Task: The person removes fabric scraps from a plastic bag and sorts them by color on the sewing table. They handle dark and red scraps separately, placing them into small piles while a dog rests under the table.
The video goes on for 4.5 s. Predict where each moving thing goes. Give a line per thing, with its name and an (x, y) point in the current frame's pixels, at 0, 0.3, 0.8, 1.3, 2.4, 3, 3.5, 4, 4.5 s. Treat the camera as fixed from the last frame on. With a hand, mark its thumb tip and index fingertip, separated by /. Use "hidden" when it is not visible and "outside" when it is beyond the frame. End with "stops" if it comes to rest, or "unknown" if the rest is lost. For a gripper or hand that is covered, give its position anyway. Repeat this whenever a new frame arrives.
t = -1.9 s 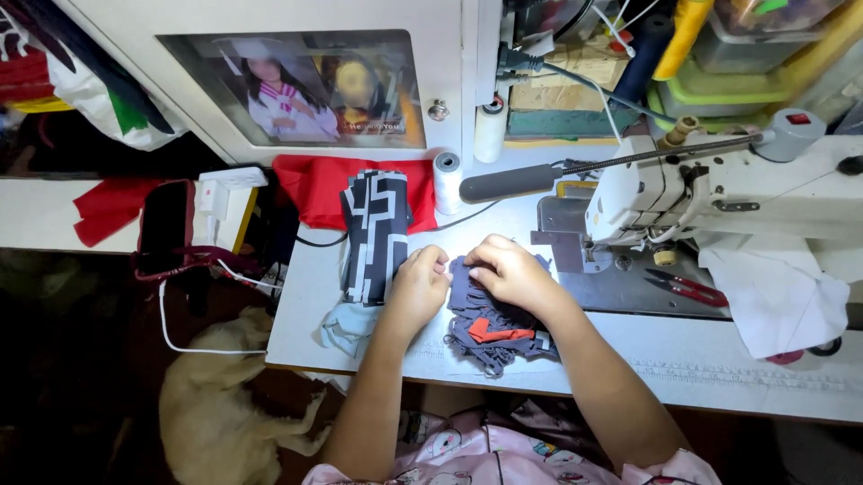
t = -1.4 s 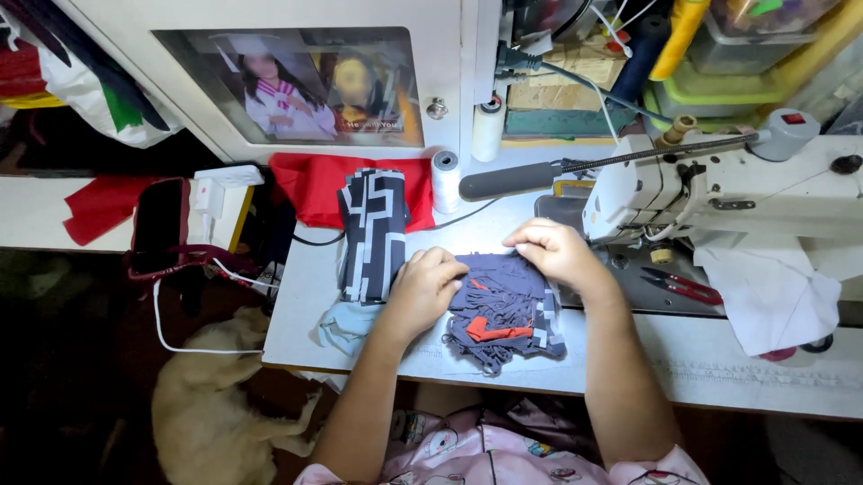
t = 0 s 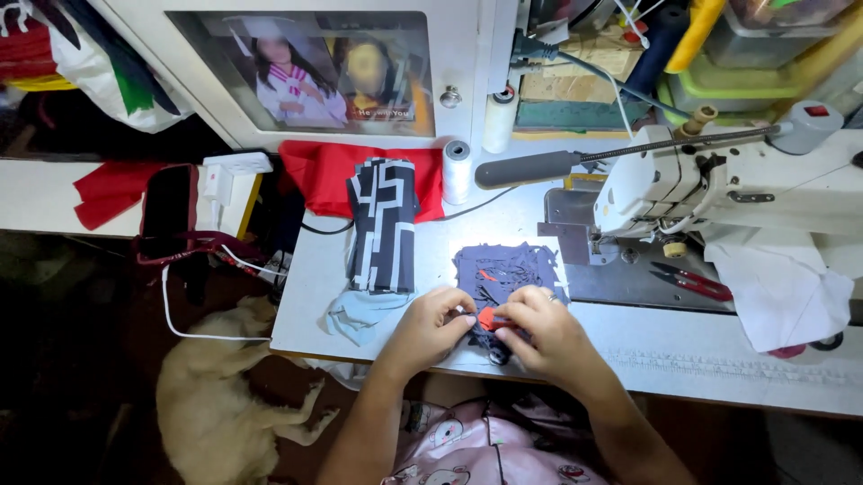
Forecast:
left hand: (471, 320)/(477, 315) (476, 308)/(480, 303) (452, 310)/(448, 313) (471, 329)/(459, 323) (460, 320)/(464, 311) (466, 328)/(469, 310) (461, 320)/(468, 312) (472, 323)/(478, 313) (463, 315)/(468, 300)
right hand: (500, 328)/(496, 315) (494, 330)/(495, 328) (498, 328)/(499, 319) (477, 303)/(482, 303) (482, 327)/(500, 334) (487, 334)/(483, 328) (502, 334)/(491, 325) (517, 338)/(514, 320) (518, 301)/(519, 294)

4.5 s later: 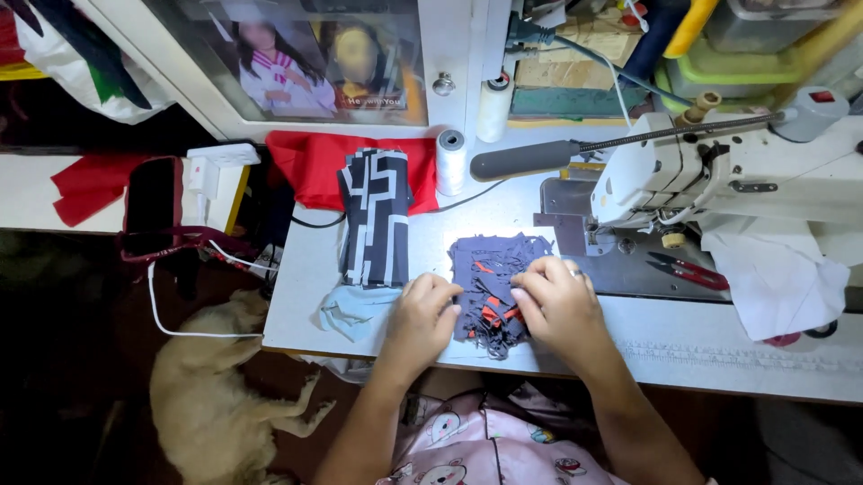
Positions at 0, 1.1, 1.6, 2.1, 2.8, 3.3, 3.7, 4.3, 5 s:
bunch of dark blue fabric scraps: (495, 292) (496, 287) (497, 291) (497, 299) (499, 301) (506, 298) (515, 296) (506, 293) (504, 290)
red fabric scrap: (496, 311) (490, 310) (495, 316) (501, 282) (496, 264) (502, 261) (507, 261) (503, 255) (503, 255)
left hand: (459, 309)/(463, 295) (464, 307)/(463, 276) (469, 321)/(473, 308) (478, 323)/(477, 303) (472, 288)/(481, 270) (491, 276)/(505, 266) (507, 301)/(509, 265) (494, 355)/(496, 321) (497, 340)/(491, 321)
right hand: (514, 295)/(515, 287) (502, 325)/(499, 314) (518, 327)/(516, 310) (508, 280)/(513, 285) (533, 261)/(524, 252) (534, 270)/(518, 271) (551, 285)/(538, 278) (528, 348)/(525, 332) (529, 316)/(528, 311)

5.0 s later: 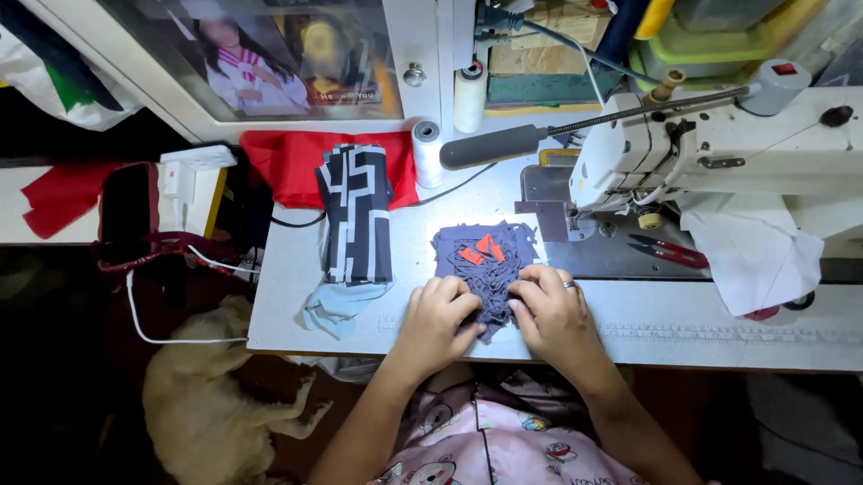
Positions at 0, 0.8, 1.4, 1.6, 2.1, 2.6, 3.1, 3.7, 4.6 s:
bunch of dark blue fabric scraps: (488, 279) (487, 272) (489, 269) (488, 267) (485, 271) (487, 272) (488, 267) (491, 263) (493, 262)
left hand: (483, 329)/(476, 311) (475, 310)/(491, 296) (475, 297)/(491, 288) (478, 300)/(492, 287) (464, 318)/(471, 299) (483, 313)/(488, 298) (498, 323)/(496, 298) (509, 314)/(503, 298) (513, 309)/(504, 311)
right hand: (514, 304)/(513, 299) (512, 315)/(507, 311) (507, 313)/(507, 309) (498, 325)/(496, 319) (508, 317)/(507, 314) (522, 296)/(513, 294) (541, 315)/(536, 306) (541, 298)/(529, 296) (550, 310)/(557, 316)

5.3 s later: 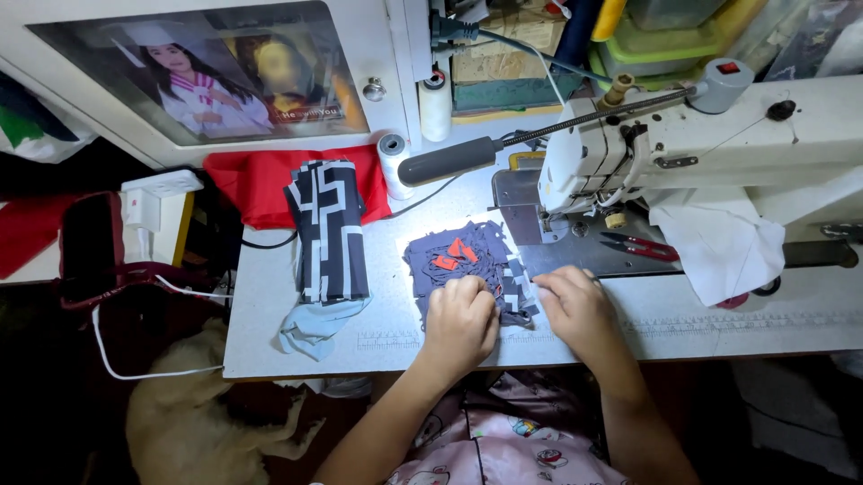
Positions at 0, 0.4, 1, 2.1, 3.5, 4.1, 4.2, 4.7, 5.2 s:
left hand: (493, 308)/(487, 312) (484, 315)/(479, 309) (492, 281)/(494, 263) (502, 296)/(501, 296) (501, 287)/(505, 265) (508, 268)/(517, 268) (503, 269)/(514, 268) (498, 293)/(500, 287) (508, 303)/(501, 271)
right hand: (540, 292)/(532, 285) (525, 285)/(529, 287) (527, 287)/(520, 279) (532, 283)/(527, 271) (530, 300)/(529, 300) (540, 290)/(536, 288) (537, 296)/(528, 292) (554, 297)/(541, 291) (534, 309)/(535, 310)

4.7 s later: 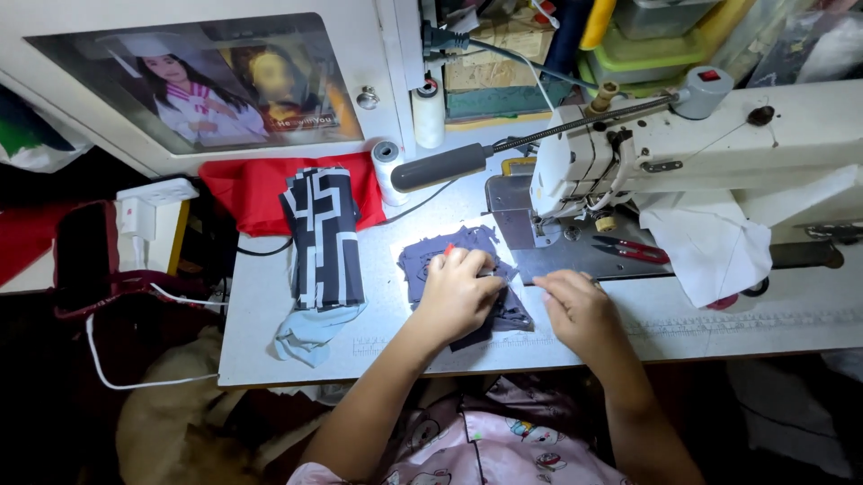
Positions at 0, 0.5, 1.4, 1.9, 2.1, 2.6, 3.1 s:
left hand: (491, 296)/(493, 290) (501, 306)/(494, 274) (483, 331)/(483, 297) (508, 335)/(498, 326) (502, 328)/(498, 331) (491, 331)/(485, 324) (495, 333)/(486, 327)
right hand: (546, 299)/(534, 293) (527, 312)/(528, 312) (524, 314)/(532, 319) (527, 317)/(540, 324) (523, 313)/(539, 320) (517, 307)/(526, 312) (523, 320)/(524, 315)

